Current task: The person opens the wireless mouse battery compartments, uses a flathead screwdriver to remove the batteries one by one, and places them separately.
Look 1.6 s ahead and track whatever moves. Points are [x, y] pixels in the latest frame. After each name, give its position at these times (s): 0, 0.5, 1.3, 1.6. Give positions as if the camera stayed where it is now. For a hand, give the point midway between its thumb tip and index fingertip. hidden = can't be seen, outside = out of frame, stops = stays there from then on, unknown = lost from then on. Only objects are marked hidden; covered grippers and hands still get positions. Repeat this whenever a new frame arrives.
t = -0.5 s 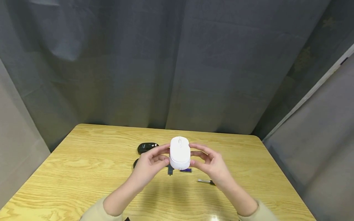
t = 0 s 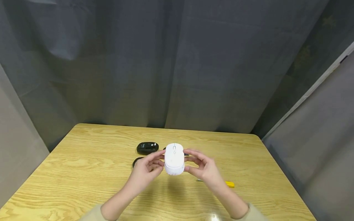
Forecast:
white wireless mouse: [174, 159] [173, 163] [172, 166] hidden

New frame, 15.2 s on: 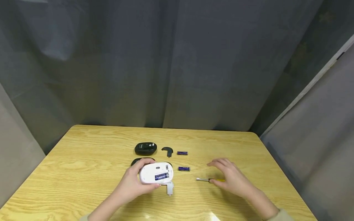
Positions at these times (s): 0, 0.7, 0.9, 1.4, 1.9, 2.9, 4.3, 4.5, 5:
yellow-handled flathead screwdriver: [214, 180] [214, 181] [214, 181] [214, 182] [215, 180] [210, 163] [194, 175] [194, 176] [194, 178]
right hand: [213, 171] [218, 179] [218, 180] [218, 181] [219, 179] [215, 163] [199, 174] [199, 176] [198, 177]

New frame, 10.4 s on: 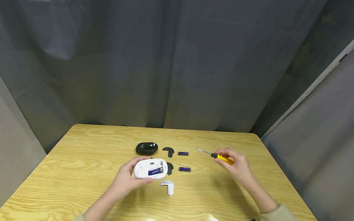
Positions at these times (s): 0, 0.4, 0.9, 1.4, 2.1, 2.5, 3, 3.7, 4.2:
white wireless mouse: [150, 169] [149, 169] [149, 170] [150, 172] [151, 174] [151, 174] [152, 173] [154, 172] [159, 173]
yellow-handled flathead screwdriver: [216, 156] [216, 159] [215, 165] [215, 166] stops
blue AA battery: [155, 171] [154, 171] [154, 172] [156, 175] [156, 177] [157, 177] [157, 175] [160, 174] [165, 176]
left hand: [157, 167] [155, 167] [155, 168] [157, 170] [158, 171] [158, 171] [158, 170] [161, 170] [165, 170]
right hand: [220, 157] [220, 159] [218, 165] [218, 166] [217, 167] [217, 167] [217, 161] [209, 156] [195, 163]

